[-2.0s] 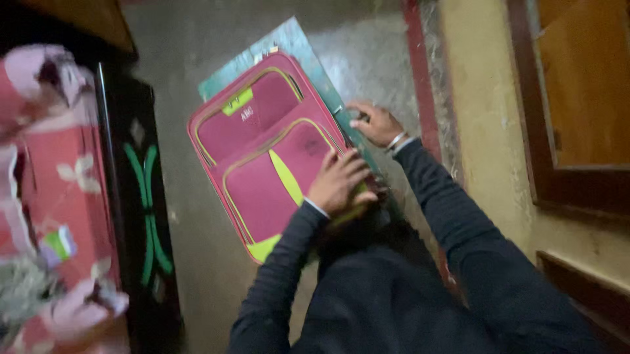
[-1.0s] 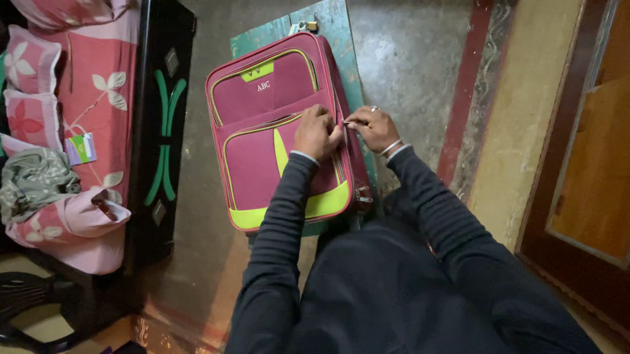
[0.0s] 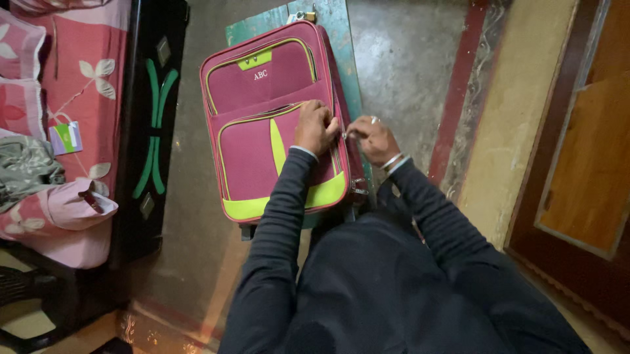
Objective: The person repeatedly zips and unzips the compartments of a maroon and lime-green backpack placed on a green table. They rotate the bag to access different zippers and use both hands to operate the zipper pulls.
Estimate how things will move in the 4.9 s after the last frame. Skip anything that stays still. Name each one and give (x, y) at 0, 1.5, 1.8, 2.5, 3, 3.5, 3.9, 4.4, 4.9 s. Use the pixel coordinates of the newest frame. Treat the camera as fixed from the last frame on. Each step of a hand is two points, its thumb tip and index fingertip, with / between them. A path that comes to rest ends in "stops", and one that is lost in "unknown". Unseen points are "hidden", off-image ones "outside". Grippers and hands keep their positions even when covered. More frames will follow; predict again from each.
maroon and lime-green suitcase: (276, 123) (275, 112) (277, 113) (284, 127) (289, 130) (286, 141) (294, 142) (289, 138) (284, 136)
left hand: (336, 120)/(328, 122) (352, 178)/(344, 162) (348, 191)/(343, 166) (339, 199)/(344, 180) (341, 218)/(336, 203) (328, 228)/(322, 225) (298, 223)/(294, 226) (249, 207)/(247, 212) (226, 191)/(225, 192)
right hand: (359, 134)/(351, 132) (362, 171)/(360, 166) (364, 176)/(361, 172) (361, 213)/(361, 203) (343, 232)/(343, 218) (335, 226)/(330, 219) (336, 222)/(339, 223) (330, 217)/(335, 216) (328, 221)/(331, 221)

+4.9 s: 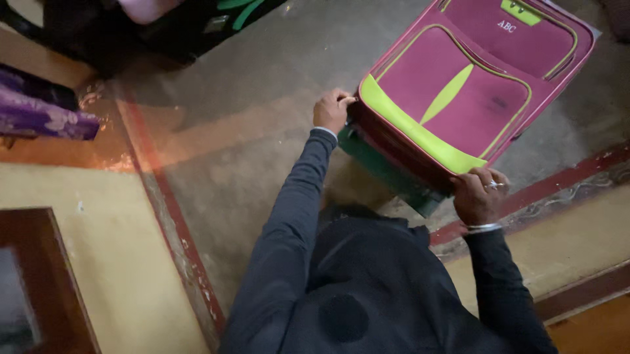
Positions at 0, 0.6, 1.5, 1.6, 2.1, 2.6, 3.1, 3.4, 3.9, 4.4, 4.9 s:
maroon and lime-green suitcase: (472, 74) (469, 64) (463, 47) (459, 43) (436, 29) (440, 13) (440, 36) (438, 23) (438, 16) outside outside
left hand: (351, 97)/(347, 98) (365, 104)/(361, 102) (374, 56)/(372, 55) (374, 50)/(371, 50) (364, 52)/(360, 50) (376, 21)/(371, 19) (378, 15)/(373, 10) (371, 5)/(372, 2) (372, 5)/(375, 6) outside outside
right hand: (454, 177)/(460, 178) (385, 137)/(393, 131) (370, 115)/(381, 115) (368, 108)/(380, 110) (355, 66)/(374, 49) (360, 66)/(370, 56) (349, 84)/(359, 77) (354, 48)/(371, 38) (369, 10)/outside outside outside

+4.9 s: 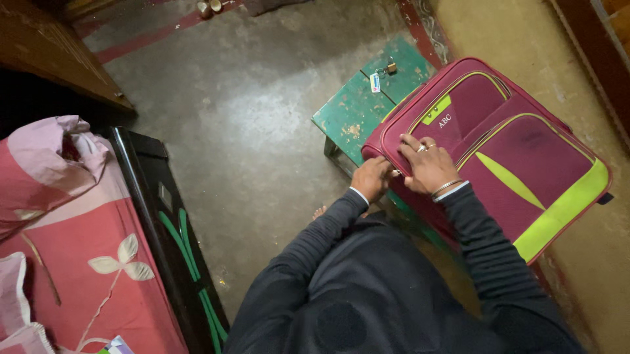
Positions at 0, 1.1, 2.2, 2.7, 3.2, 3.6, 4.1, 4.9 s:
maroon and lime-green suitcase: (480, 159) (485, 155) (494, 135) (493, 132) (498, 120) (494, 124) (488, 122) (487, 113)
left hand: (395, 174)/(392, 168) (379, 135)/(381, 126) (388, 110)/(399, 104) (398, 105)/(408, 105) (403, 98)/(404, 99) (397, 96)/(402, 98) (413, 81)/(416, 78) (415, 74)/(418, 72)
right hand: (406, 182)/(401, 147) (406, 177)/(406, 147) (381, 126)/(401, 103) (387, 127)/(404, 109) (397, 105)/(410, 100) (393, 115)/(402, 110) (395, 97)/(412, 95) (412, 83)/(417, 83)

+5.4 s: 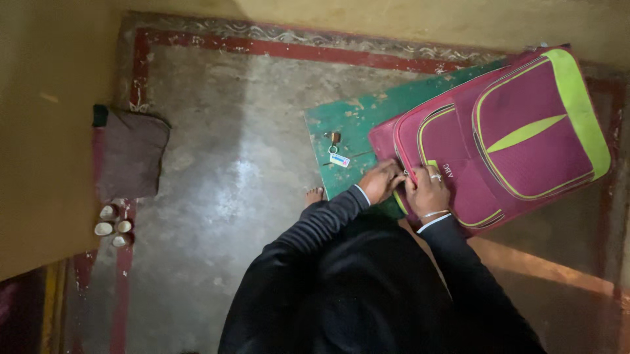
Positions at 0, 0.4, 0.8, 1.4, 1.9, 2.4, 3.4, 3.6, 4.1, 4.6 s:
left hand: (403, 180)/(400, 175) (399, 163)/(403, 158) (400, 160)/(402, 149) (396, 150)/(400, 116) (399, 138)/(401, 131) (402, 156)/(403, 145) (406, 162)/(407, 156) (403, 160)/(401, 158) (410, 180)/(410, 171) (406, 180)/(406, 176)
right hand: (408, 178)/(413, 170) (408, 181)/(408, 177) (413, 178)/(411, 175) (407, 185)/(429, 160) (417, 171)/(431, 159) (403, 147)/(408, 117) (402, 133)/(407, 126) (401, 140)/(402, 129) (414, 186)/(426, 176) (417, 188)/(428, 188)

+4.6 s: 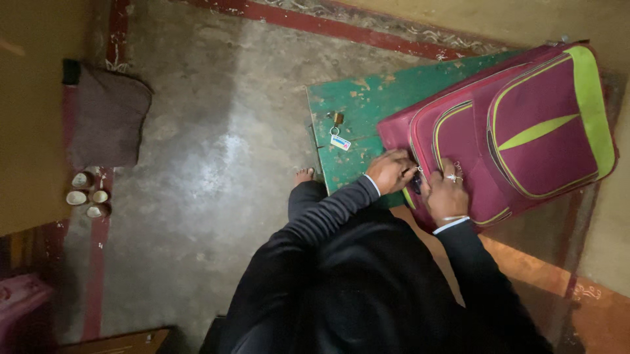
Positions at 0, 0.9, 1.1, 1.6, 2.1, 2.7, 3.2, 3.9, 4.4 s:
maroon and lime-green suitcase: (500, 140) (503, 148) (505, 148) (505, 143) (511, 144) (513, 153) (515, 152) (495, 186) (491, 185)
left hand: (413, 172)/(412, 168) (398, 141)/(399, 135) (400, 141)/(405, 133) (400, 145)/(400, 143) (397, 151)/(401, 145) (413, 129)/(415, 124) (408, 133)/(415, 125) (403, 158)/(404, 159) (400, 156)/(403, 157)
right hand: (424, 181)/(435, 181) (425, 193)/(436, 193) (425, 193)/(437, 192) (422, 187)/(432, 185) (405, 163)/(424, 159) (404, 163)/(413, 161) (402, 158)/(419, 158) (403, 161)/(418, 163) (397, 161)/(410, 168)

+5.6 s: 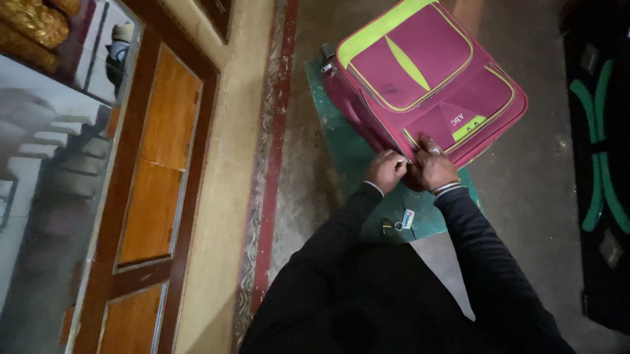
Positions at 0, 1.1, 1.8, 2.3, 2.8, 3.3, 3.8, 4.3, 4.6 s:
maroon and lime-green suitcase: (423, 90) (431, 89) (431, 87) (430, 87) (429, 86) (432, 95) (442, 99) (439, 100) (447, 101)
brass padlock with key and tag: (396, 224) (396, 224) (396, 224) (396, 224) (396, 224) (396, 224) (415, 232) (420, 233) (406, 223)
left hand: (404, 164)/(403, 162) (402, 149)/(397, 146) (386, 122)/(380, 121) (371, 101)/(367, 98) (363, 93)/(359, 89) (340, 96)/(341, 94) (379, 156)/(380, 155) (396, 214)/(397, 212) (400, 224)/(413, 210)
right hand: (414, 166)/(417, 152) (405, 150)/(417, 139) (405, 147)/(416, 136) (404, 148)/(417, 137) (404, 147)/(416, 139) (423, 208)/(428, 204) (418, 233)/(423, 234) (412, 233)/(414, 233) (408, 225)/(410, 225)

